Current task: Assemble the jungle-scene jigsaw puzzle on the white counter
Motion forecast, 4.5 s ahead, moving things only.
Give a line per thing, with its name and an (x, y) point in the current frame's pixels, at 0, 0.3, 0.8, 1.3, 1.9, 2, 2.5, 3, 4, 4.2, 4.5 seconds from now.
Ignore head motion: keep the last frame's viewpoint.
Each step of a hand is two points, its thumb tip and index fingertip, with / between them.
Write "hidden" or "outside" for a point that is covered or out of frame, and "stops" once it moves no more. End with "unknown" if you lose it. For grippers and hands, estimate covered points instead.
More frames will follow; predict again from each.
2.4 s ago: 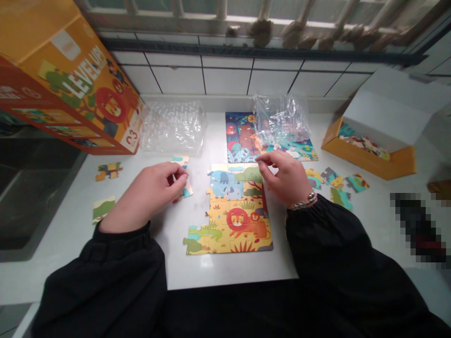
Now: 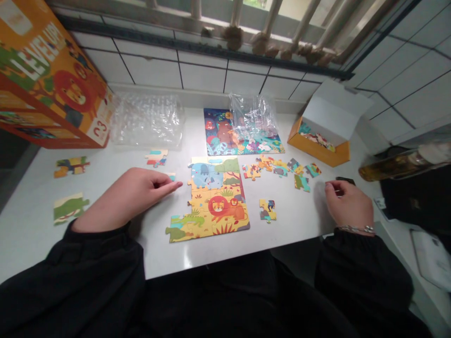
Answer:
yellow puzzle piece with blue explorer legs: (268, 209) (268, 209) (268, 212) (188, 196) (183, 202) (183, 202) (183, 199) (183, 199) (182, 198) (183, 197) (186, 195)
right hand: (325, 185)/(323, 189) (278, 215)/(274, 199) (275, 219)/(270, 205) (199, 206)/(197, 200) (189, 215)/(191, 210) (189, 214)/(191, 210) (188, 212)/(191, 209) (191, 203)/(189, 203) (201, 203)/(193, 212) (200, 204)/(193, 212) (202, 198)/(196, 205)

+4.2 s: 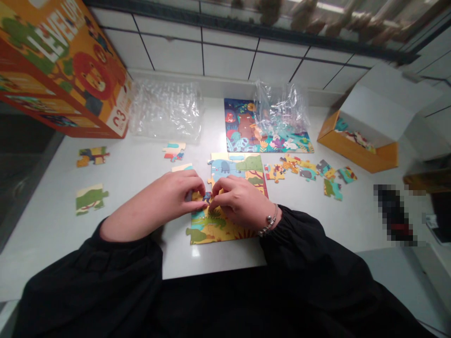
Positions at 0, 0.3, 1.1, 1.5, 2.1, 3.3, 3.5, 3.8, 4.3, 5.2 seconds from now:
yellow puzzle piece with blue explorer legs: (203, 199) (206, 197) (213, 204) stops
yellow puzzle piece with explorer's head: (275, 173) (275, 173) (277, 171) (287, 175) (232, 169) (212, 183) stops
left hand: (205, 203)/(201, 200) (208, 201)/(199, 198) (217, 205)/(215, 192) (218, 205)/(217, 192) (221, 190)/(220, 167) (207, 181)/(204, 178) stops
right hand: (217, 203)/(210, 212) (220, 198)/(212, 204) (279, 181)/(276, 166) (281, 182)/(285, 166) (237, 163)/(240, 154) (223, 179)/(221, 176) (223, 180)/(220, 179) (225, 184)/(219, 183) (222, 191)/(218, 194) (222, 191)/(222, 196)

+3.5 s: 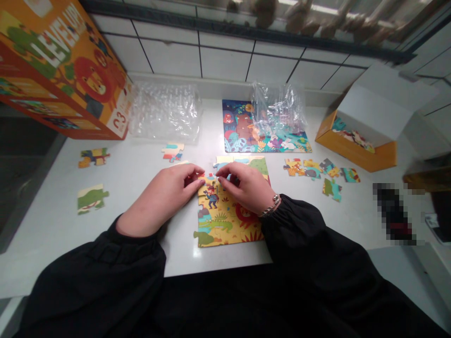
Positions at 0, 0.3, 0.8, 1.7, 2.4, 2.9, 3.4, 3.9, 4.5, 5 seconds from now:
puzzle piece with blue cloud and red roof: (173, 153) (173, 153) (173, 153) (173, 153) (173, 153) (173, 153) (173, 153) (173, 151) (176, 146) (207, 166)
left hand: (205, 180)/(203, 179) (206, 182)/(203, 182) (206, 183)/(204, 181) (207, 183)/(204, 180) (209, 187)/(202, 180) (210, 190)/(204, 179) (207, 182)/(203, 173) (175, 156)/(161, 152) (171, 152)/(164, 154) (201, 165)/(199, 163)
right hand: (221, 180)/(218, 178) (224, 183)/(217, 183) (220, 191)/(217, 194) (220, 191)/(221, 195) (220, 192)/(218, 196) (226, 187)/(215, 172) (225, 189)/(213, 185) (224, 191)/(214, 190) (225, 189)/(216, 188) (225, 186)/(218, 186)

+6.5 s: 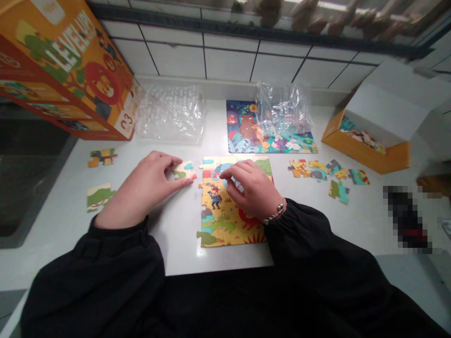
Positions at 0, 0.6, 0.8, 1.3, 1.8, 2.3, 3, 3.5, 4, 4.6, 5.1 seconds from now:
yellow puzzle piece with blue explorer legs: (212, 203) (212, 203) (212, 203) (212, 203) (212, 203) (212, 203) (212, 203) (212, 203) (212, 203) (232, 204) (233, 205)
yellow puzzle piece with explorer's head: (212, 187) (212, 187) (212, 187) (212, 187) (212, 187) (212, 187) (212, 187) (212, 187) (212, 187) (232, 188) (232, 188)
puzzle piece with blue cloud and red roof: (211, 167) (211, 167) (211, 167) (211, 167) (211, 167) (211, 167) (211, 167) (211, 167) (211, 167) (231, 169) (231, 168)
cream puzzle piece with foliage and cloud: (184, 171) (190, 168) (191, 167) (193, 167) (193, 168) (193, 167) (194, 167) (194, 168) (195, 168) (212, 170) (213, 168)
partly assembled lion jigsaw puzzle: (242, 201) (242, 201) (242, 201) (242, 201) (242, 201) (242, 201) (242, 201) (242, 201) (242, 201) (262, 204) (261, 203)
left hand: (191, 178)/(180, 164) (194, 176)/(190, 158) (194, 175)/(191, 157) (197, 173)/(193, 158) (198, 173)/(197, 161) (197, 172)/(201, 169) (199, 173)/(200, 162) (199, 171)/(200, 163) (201, 173)/(201, 163) (207, 178)/(213, 168) (185, 169)/(188, 163)
right hand: (230, 181)/(221, 182) (229, 183)/(221, 184) (228, 184)/(221, 185) (227, 185)/(220, 186) (227, 186)/(220, 187) (225, 186)/(220, 188) (225, 187)/(221, 189) (225, 187)/(221, 190) (224, 192)/(218, 194) (254, 199)/(237, 195) (267, 187)/(258, 188)

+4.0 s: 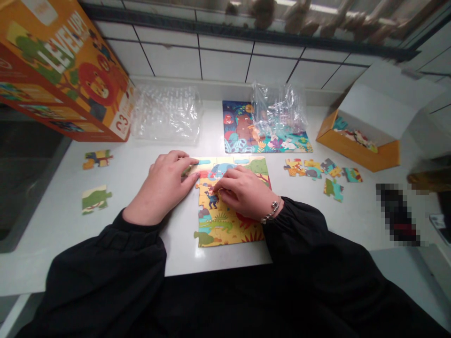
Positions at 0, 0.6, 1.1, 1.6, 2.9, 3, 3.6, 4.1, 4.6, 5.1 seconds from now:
yellow puzzle piece with blue explorer legs: (209, 204) (229, 205) stops
yellow puzzle piece with explorer's head: (208, 187) (228, 188) stops
puzzle piece with blue cloud and red roof: (208, 168) (228, 170) stops
cream puzzle piece with foliage and cloud: (192, 168) (209, 170) stops
partly assembled lion jigsaw puzzle: (238, 202) (258, 203) stops
orange and dark blue puzzle piece: (97, 160) (97, 160) (97, 160) (102, 162) (183, 179) (184, 180) (181, 182) stops
orange puzzle piece with jeep driver: (294, 168) (294, 168) (294, 168) (294, 168) (294, 168) (294, 168) (294, 168) (294, 168) (300, 167) (221, 186)
left hand: (198, 173)/(198, 163) (204, 178)/(210, 169) (182, 169)/(185, 164) (116, 162)/(102, 155) (179, 188)/(172, 189) (180, 188)/(175, 182) (182, 187)/(184, 174) (181, 187)/(183, 174) (182, 187)/(183, 175) (180, 182)/(183, 174)
right hand: (221, 192)/(215, 194) (250, 198)/(234, 195) (263, 186)/(254, 188) (286, 170)/(277, 168) (283, 170)/(275, 169) (284, 170)/(276, 168) (316, 181)/(312, 175) (325, 172)/(331, 161) (301, 173)/(298, 156) (228, 197)/(227, 181)

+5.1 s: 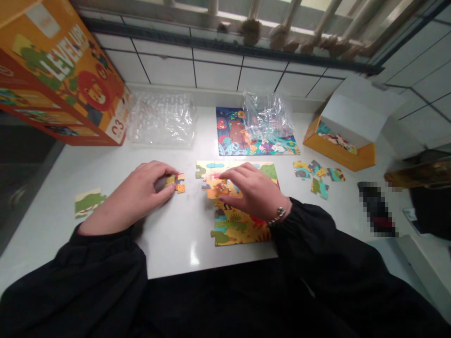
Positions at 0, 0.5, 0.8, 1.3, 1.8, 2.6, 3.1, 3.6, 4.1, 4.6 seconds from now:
orange and dark blue puzzle piece: (175, 183) (176, 183) (176, 182) (177, 182) (178, 182) (177, 183) (184, 185) (161, 172) (162, 175) (160, 177)
orange puzzle piece with jeep driver: (216, 187) (206, 189) stops
left hand: (177, 184)/(179, 176) (178, 184)/(179, 178) (177, 184)/(179, 178) (178, 184)/(180, 178) (178, 183)/(180, 178) (184, 191)/(177, 173) (190, 195)/(185, 176) (168, 178)/(159, 163) (167, 179)/(162, 167) (167, 179)/(164, 170)
right hand: (223, 197)/(222, 181) (208, 199)/(213, 189) (209, 199)/(212, 188) (208, 199)/(211, 190) (208, 198)/(210, 188) (227, 180)/(218, 179) (225, 181)/(218, 180) (227, 178)/(219, 179) (269, 156)/(263, 152) (313, 170)/(319, 164)

